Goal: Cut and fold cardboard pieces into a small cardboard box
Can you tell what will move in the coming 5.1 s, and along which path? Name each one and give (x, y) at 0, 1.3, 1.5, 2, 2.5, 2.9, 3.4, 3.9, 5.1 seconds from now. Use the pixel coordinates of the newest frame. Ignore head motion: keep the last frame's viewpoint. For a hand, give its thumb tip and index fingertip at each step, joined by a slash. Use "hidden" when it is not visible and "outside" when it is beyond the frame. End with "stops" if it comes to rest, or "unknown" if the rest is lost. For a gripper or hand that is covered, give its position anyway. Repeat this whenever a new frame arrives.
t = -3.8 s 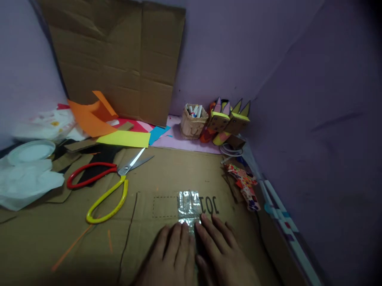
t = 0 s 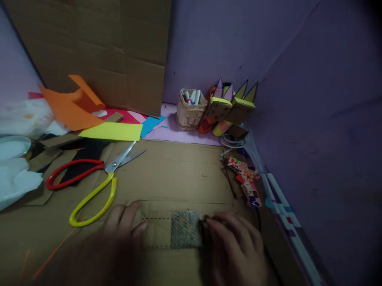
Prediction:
creased cardboard piece with tape and print: (177, 228) (170, 229) (173, 231) (178, 226) (181, 225) (180, 225) (180, 225) (180, 225) (178, 228)
left hand: (135, 220)/(139, 206) (115, 225)/(129, 205) (105, 226)/(119, 209) (170, 248)/(166, 211) (159, 239)/(147, 206) (158, 241)/(147, 207) (159, 240)/(151, 208) (158, 240)/(151, 207) (160, 241)/(170, 210)
right hand: (214, 234)/(203, 221) (191, 250)/(214, 214) (192, 250)/(215, 215) (191, 248)/(210, 210) (203, 243)/(222, 210) (202, 241)/(221, 209) (202, 241)/(221, 209) (202, 242)/(222, 209) (156, 275)/(167, 218)

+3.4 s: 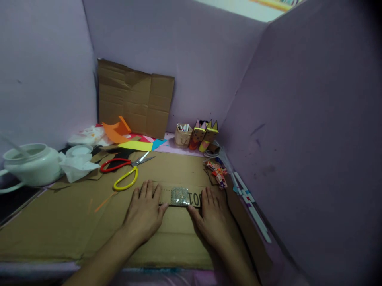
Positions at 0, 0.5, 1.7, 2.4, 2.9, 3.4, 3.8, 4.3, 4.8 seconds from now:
creased cardboard piece with tape and print: (177, 196) (178, 195) (176, 194) (177, 196) (180, 197) (182, 197) (179, 204) (179, 199) (168, 178)
left hand: (164, 201)/(160, 185) (164, 201)/(160, 185) (165, 203)/(171, 189) (155, 200)/(163, 183) (154, 193)/(156, 180) (150, 187)/(152, 173) (155, 191)/(160, 188) (156, 188)/(158, 185) (157, 183)/(157, 183)
right hand: (191, 205)/(204, 190) (191, 205)/(204, 190) (164, 209)/(170, 187) (201, 197)/(213, 179) (211, 192)/(209, 191) (212, 197)/(205, 192) (209, 198)/(204, 196) (211, 194)/(204, 193) (193, 166)/(186, 172)

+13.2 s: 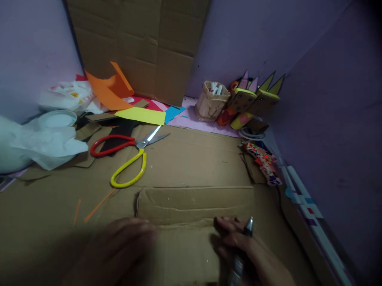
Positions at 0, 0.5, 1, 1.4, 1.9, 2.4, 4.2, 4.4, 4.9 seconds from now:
creased cardboard piece with tape and print: (191, 229) (192, 233) (193, 241) (193, 241) (196, 229) (200, 213) (184, 212) (185, 207) (183, 214)
black pen: (242, 250) (228, 240) (210, 227) (251, 222) (273, 249) (288, 232) (196, 156) (190, 157) (275, 233)
left hand: (141, 257)/(157, 233) (152, 259)/(165, 196) (150, 262)/(162, 194) (153, 258)/(161, 194) unknown

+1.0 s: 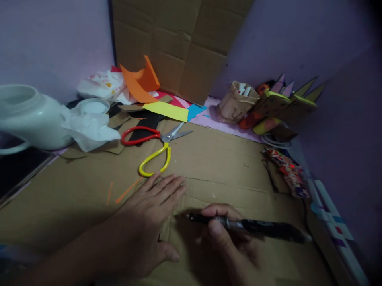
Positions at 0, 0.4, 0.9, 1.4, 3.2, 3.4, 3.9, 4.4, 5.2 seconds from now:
creased cardboard piece with tape and print: (224, 238) (224, 238) (216, 226) (224, 212) (212, 208) (213, 204) (209, 210) (210, 207) (214, 190)
black pen: (245, 226) (287, 228) (300, 260) (319, 247) (221, 155) (215, 155) (326, 243) (315, 194) (258, 173)
right hand: (207, 220)/(203, 216) (252, 211)/(245, 208) (277, 273)/(280, 233) (279, 228)/(294, 220) (215, 156)/(215, 151) (207, 155)/(208, 150) (300, 227)/(262, 212) (280, 175)/(260, 175) (240, 160)/(234, 161)

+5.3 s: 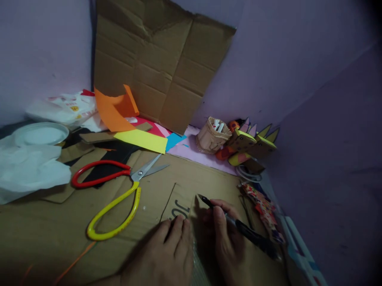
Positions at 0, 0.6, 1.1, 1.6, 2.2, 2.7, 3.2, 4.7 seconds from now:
creased cardboard piece with tape and print: (191, 250) (191, 255) (186, 261) (186, 263) (182, 267) (178, 271) (175, 275) outside
black pen: (238, 225) (232, 223) (232, 223) (234, 228) (237, 240) (238, 260) outside outside
left hand: (191, 257)/(192, 235) (192, 260)/(192, 236) (190, 257)/(188, 213) (190, 260)/(189, 213) (191, 262)/(190, 215) (185, 241)/(191, 217) (182, 239)/(190, 216) (181, 241)/(186, 221)
right hand: (215, 208)/(211, 203) (213, 208)/(207, 203) (211, 208)/(207, 204) (211, 213)/(206, 208) (212, 225)/(205, 223) (208, 239)/(199, 236) (205, 258)/(198, 256) outside

